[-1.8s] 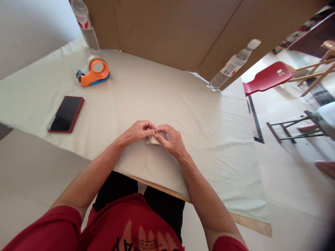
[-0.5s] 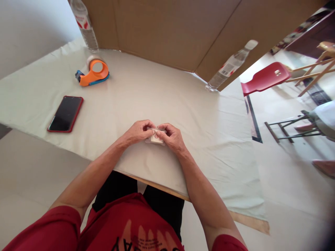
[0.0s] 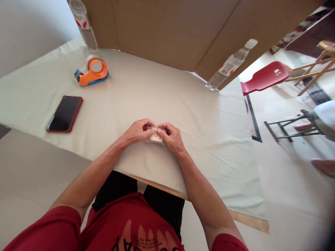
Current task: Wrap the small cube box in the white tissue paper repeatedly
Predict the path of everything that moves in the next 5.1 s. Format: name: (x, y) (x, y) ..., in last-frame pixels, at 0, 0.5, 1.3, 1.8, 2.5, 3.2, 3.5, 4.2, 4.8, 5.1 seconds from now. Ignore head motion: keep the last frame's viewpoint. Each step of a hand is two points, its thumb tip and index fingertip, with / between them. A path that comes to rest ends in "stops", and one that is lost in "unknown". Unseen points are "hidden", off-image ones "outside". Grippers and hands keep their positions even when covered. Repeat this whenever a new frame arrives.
small cream cube box with red print: (156, 137) (156, 137) (157, 138) (159, 139) (154, 135) (154, 130) (154, 130) (154, 130) (152, 128) (193, 128)
white tissue paper: (155, 136) (156, 136) (156, 136) (159, 135) (157, 124) (162, 122) (159, 120) (155, 118) (154, 130) (154, 128)
left hand: (155, 131)/(154, 129) (154, 132)/(155, 131) (155, 137)/(159, 120) (157, 143)/(165, 123) (155, 126)/(154, 121) (153, 122)/(148, 113) (142, 116)/(140, 118) (142, 114)/(142, 110) (143, 131)/(147, 118) (148, 139)/(148, 120)
right hand: (157, 130)/(157, 129) (157, 130)/(157, 130) (155, 132)/(157, 129) (164, 120)/(162, 124) (170, 92)/(169, 97) (171, 115)/(168, 120) (173, 114)/(169, 119) (161, 130)/(159, 128) (154, 133)/(153, 121) (191, 131)/(193, 123)

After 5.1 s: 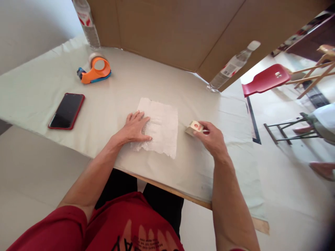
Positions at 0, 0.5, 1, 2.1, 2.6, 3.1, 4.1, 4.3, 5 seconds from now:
small cream cube box with red print: (195, 128) (200, 131) (200, 131) (158, 125) (159, 125) (159, 125) (155, 131) (155, 131) hidden
white tissue paper: (155, 128) (155, 127) (156, 127) (156, 128) (156, 128) (159, 122) (157, 121) (158, 121) (158, 119)
left hand: (150, 138)/(149, 119) (150, 138)/(148, 117) (144, 134)/(144, 117) (146, 135)/(145, 117) (146, 135)/(146, 117) (150, 126)/(149, 114) (152, 126)/(147, 127) (151, 125)/(147, 127) (150, 123)/(141, 125)
right hand: (193, 131)/(195, 123) (162, 132)/(163, 122) (171, 130)/(171, 123) (161, 132)/(162, 117) (163, 133)/(166, 118) (164, 139)/(160, 140) (159, 127)/(160, 129) (161, 126)/(162, 129) (151, 132)/(150, 131)

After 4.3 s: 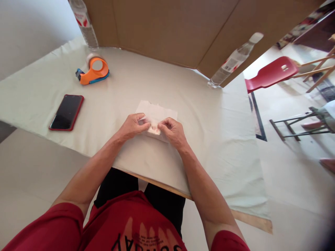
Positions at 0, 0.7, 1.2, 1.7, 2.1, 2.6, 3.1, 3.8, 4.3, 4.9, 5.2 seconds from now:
white tissue paper: (156, 120) (156, 118) (154, 118) (156, 117) (158, 117) (162, 118) (163, 122) (162, 123) (160, 121) (157, 118) (157, 117)
left hand: (149, 124)/(145, 126) (148, 122)/(139, 124) (141, 118)/(133, 118) (145, 121)/(139, 123) (148, 121)/(144, 123) (151, 127)/(154, 127) (152, 129)/(157, 126) (154, 129)/(156, 126) (155, 129)/(157, 130) (155, 129)/(156, 131) (153, 132)/(158, 126)
right hand: (159, 125)/(161, 127) (150, 131)/(149, 130) (147, 131)/(148, 129) (146, 131)/(148, 130) (148, 132)/(149, 124) (158, 128)/(154, 128) (170, 134)/(178, 126) (167, 128)/(172, 122) (166, 127)/(170, 116) (159, 125)/(161, 116) (160, 132)/(159, 118)

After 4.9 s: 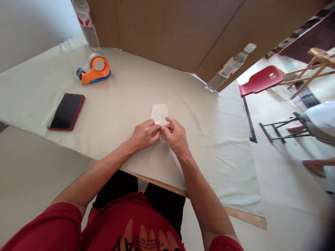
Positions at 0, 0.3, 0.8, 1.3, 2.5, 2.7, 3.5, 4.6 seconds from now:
white tissue paper: (160, 119) (160, 118) (162, 118) (162, 122) (160, 127) (160, 125) stops
left hand: (157, 130)/(158, 132) (155, 133)/(160, 127) (158, 130)/(159, 128) (156, 130)/(160, 123) (157, 131)/(163, 123) (157, 131)/(162, 124) (157, 132)/(163, 126) (157, 132)/(163, 128)
right hand: (162, 126)/(163, 117) (162, 133)/(161, 119) (161, 136)/(161, 117) (171, 120)/(162, 105) (162, 119)/(155, 116) (165, 116)/(159, 111) (162, 121)/(157, 120) (169, 118)/(165, 116)

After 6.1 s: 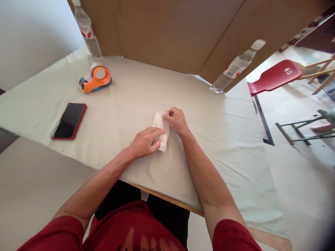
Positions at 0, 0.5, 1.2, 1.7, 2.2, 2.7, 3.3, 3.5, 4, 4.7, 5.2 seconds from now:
white tissue paper: (161, 130) (163, 129) (159, 140) (156, 143) (155, 141) (160, 142) stops
left hand: (157, 140)/(166, 132) (157, 139)/(164, 133) (158, 140)/(161, 133) (155, 141)/(156, 138) (157, 147)/(160, 137) (157, 144)/(160, 136) (160, 142)/(160, 137) (160, 143)/(159, 138) (159, 140)/(156, 141) (161, 141)/(155, 142) (161, 141)/(160, 138)
right hand: (164, 116)/(167, 117) (166, 114)/(171, 116) (162, 144)/(166, 147) (160, 148)/(160, 153) (160, 148)/(159, 152) (162, 145)/(163, 149) (164, 141)/(166, 144) (164, 141)/(165, 144) (158, 147)/(163, 140) (157, 147)/(162, 140) (161, 142)/(163, 138)

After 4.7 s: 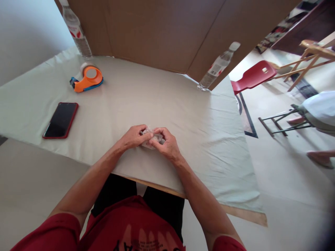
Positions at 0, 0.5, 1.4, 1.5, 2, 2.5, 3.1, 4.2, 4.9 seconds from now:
left hand: (153, 135)/(148, 136) (153, 135)/(152, 132) (151, 134)/(150, 127) (151, 134)/(150, 128) (153, 135)/(151, 133) stops
right hand: (149, 141)/(154, 134) (153, 136)/(155, 133) (153, 134)/(155, 134) (154, 134)/(155, 134) (155, 133)/(155, 136) (157, 133)/(155, 135) (172, 128)/(170, 130) (158, 130)/(158, 133) (156, 129)/(155, 132)

